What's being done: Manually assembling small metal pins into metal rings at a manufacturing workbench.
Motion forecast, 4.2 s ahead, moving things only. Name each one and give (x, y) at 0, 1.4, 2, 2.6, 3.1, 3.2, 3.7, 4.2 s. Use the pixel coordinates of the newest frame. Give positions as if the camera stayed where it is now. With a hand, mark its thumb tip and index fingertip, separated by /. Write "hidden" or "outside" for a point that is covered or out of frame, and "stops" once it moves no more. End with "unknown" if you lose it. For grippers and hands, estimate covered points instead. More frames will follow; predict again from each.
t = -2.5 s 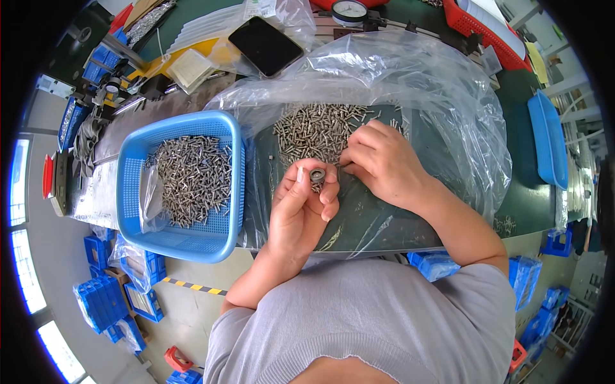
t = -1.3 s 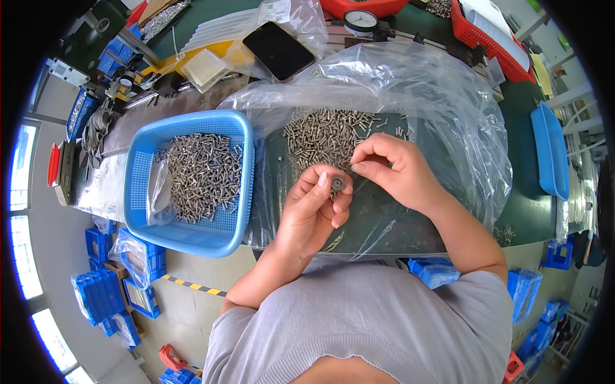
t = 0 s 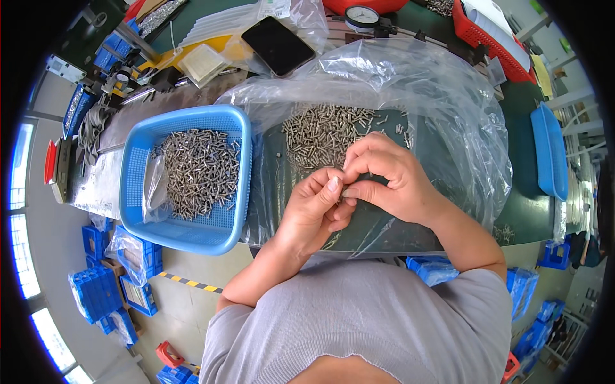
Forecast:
small metal ring: (342, 191) (335, 178) (344, 183) (345, 189) (341, 181) (341, 181) (346, 186) (347, 185)
small metal pin: hidden (354, 158) (349, 182) (348, 188) (353, 163) (356, 165) (348, 183) hidden
left hand: (333, 176)/(346, 181) (321, 175)/(334, 172) (331, 175)/(342, 176) (333, 178)/(343, 180) (327, 174)/(340, 175) (328, 173)/(341, 174) (334, 178)/(344, 179) (339, 182)/(347, 182)
right hand: (351, 190)/(351, 177) (363, 160)/(364, 157) (356, 176)/(356, 179) (353, 191)/(362, 186) (362, 161)/(360, 161) (363, 164)/(361, 164) (354, 179)/(353, 177) (349, 197)/(350, 180)

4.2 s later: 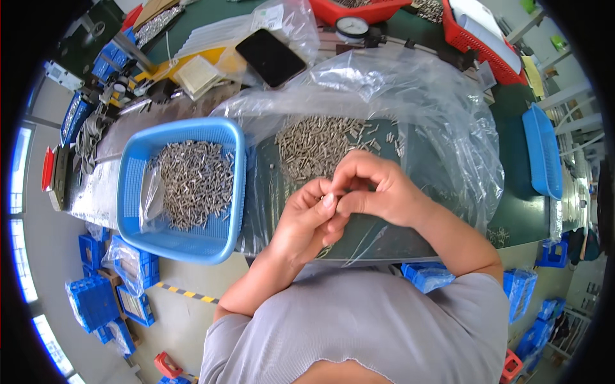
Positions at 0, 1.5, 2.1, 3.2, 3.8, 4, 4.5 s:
small metal ring: (337, 197) (325, 197) hidden (321, 195) (332, 199) (333, 201) (334, 205)
left hand: (329, 194)/(338, 193) (310, 185)/(325, 187) (328, 192)/(334, 198) (302, 186)/(323, 185) (317, 188)/(330, 188) (319, 190)/(330, 189) (321, 194)/(334, 196)
right hand: (340, 208)/(340, 192) (352, 182)/(355, 176) (341, 204)/(346, 197) (346, 186)/(346, 178) (344, 187)/(345, 188) (340, 198)/(343, 193) (341, 210)/(345, 193)

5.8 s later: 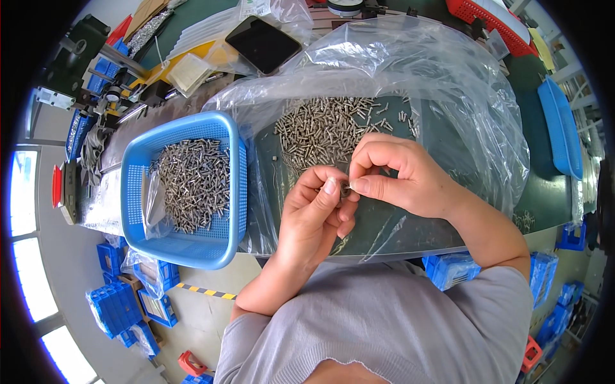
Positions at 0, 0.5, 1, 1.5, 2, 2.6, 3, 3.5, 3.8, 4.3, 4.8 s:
small metal ring: (344, 189) (345, 192) (313, 174) (320, 175) (337, 182) (340, 189) (342, 190) (329, 179) (330, 178) (343, 184) (345, 188)
handful of metal pins: hidden hidden (315, 188) (320, 190) (334, 197) (332, 196) (331, 195) (329, 194) (328, 193) hidden hidden
left hand: (329, 180)/(340, 177) (331, 182)/(345, 183) (293, 176)/(312, 163) (303, 176)/(322, 166) (322, 179)/(337, 174) (324, 179)/(339, 174) (328, 181)/(345, 179) (314, 179)/(329, 174) (314, 181)/(326, 169) (327, 180)/(341, 174) (331, 181)/(344, 178)
right hand: (360, 186)/(366, 181) (354, 193)/(357, 176) (359, 162)/(348, 153) (367, 166)/(363, 160) (359, 167)/(361, 157) (351, 182)/(350, 174) (353, 193)/(340, 177) (367, 155)/(366, 145) (363, 161)/(359, 155) (356, 172)/(351, 172) (353, 183)/(350, 180)

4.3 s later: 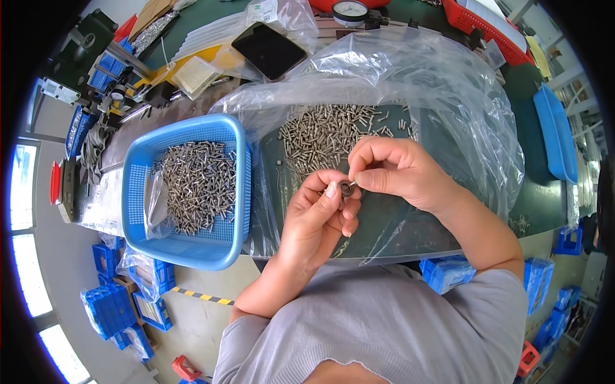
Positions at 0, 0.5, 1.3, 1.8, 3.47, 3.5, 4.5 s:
small metal ring: (345, 188) (348, 192) (319, 182) (304, 178) (342, 200) (341, 201) (337, 186)
handful of metal pins: hidden hidden (319, 194) (307, 190) hidden hidden (334, 199)
left hand: (330, 183)/(344, 179) (334, 185)/(346, 182) (297, 177)/(320, 173) (282, 177)/(303, 168) (323, 184)/(345, 187) (322, 185)/(346, 188) (319, 179)/(339, 175)
right hand: (359, 177)/(353, 176) (355, 187)/(352, 184) (351, 189)/(348, 176) (355, 172)/(350, 166) (348, 202)/(352, 184) (349, 204)/(351, 185) (362, 168)/(364, 161)

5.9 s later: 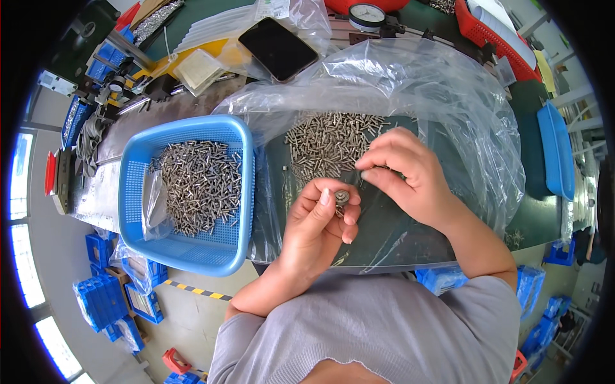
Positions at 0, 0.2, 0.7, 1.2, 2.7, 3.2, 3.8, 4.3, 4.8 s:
small metal ring: (341, 197) (347, 202) (365, 216) (355, 207) (349, 201) (349, 200) (352, 203) (347, 195) (350, 198)
handful of metal pins: (339, 210) (343, 215) (347, 208) (350, 217) (347, 211) (334, 197) (341, 203) (346, 207) (346, 210)
left hand: (324, 190)/(343, 188) (328, 197)/(347, 195) (354, 209)/(364, 207) (338, 193)/(356, 194) (332, 189)/(351, 189) (335, 195)/(350, 189) (340, 194)/(351, 191) (334, 189)/(351, 191) (335, 192)/(352, 192)
right hand: (368, 183)/(366, 173) (364, 174)/(357, 161) (365, 179)/(368, 172) (371, 192)/(372, 192) (366, 206)/(366, 192) (366, 179)/(366, 173) (360, 205)/(361, 196) (363, 206)/(363, 192) (361, 179)/(361, 171)

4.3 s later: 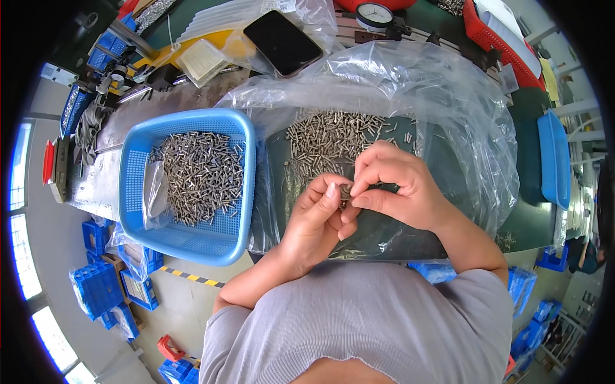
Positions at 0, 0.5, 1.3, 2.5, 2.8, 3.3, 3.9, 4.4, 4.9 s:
small metal ring: (345, 191) (347, 193) (350, 192) (341, 194) (321, 191) (324, 188) (335, 190) (347, 193) (349, 201)
handful of metal pins: (343, 203) (343, 205) (345, 205) (340, 204) (323, 201) (324, 199) (332, 201) (343, 205) hidden
small metal pin: hidden hidden hidden hidden hidden hidden (349, 172) (354, 192) hidden
left hand: (332, 184)/(349, 186) (333, 187)/(349, 188) (336, 188)/(349, 182) (324, 182)/(343, 183) (301, 183)/(327, 179) (304, 183)/(327, 179) (322, 188)/(332, 177) (333, 185)/(346, 185) (339, 191)/(350, 191)
right hand: (360, 202)/(360, 189) (359, 174)/(359, 167) (358, 185)/(365, 186) (360, 200)/(359, 188) (357, 179)/(352, 168) (357, 177)/(356, 170) (362, 169)/(361, 166) (358, 195)/(361, 186) (354, 208)/(364, 195)

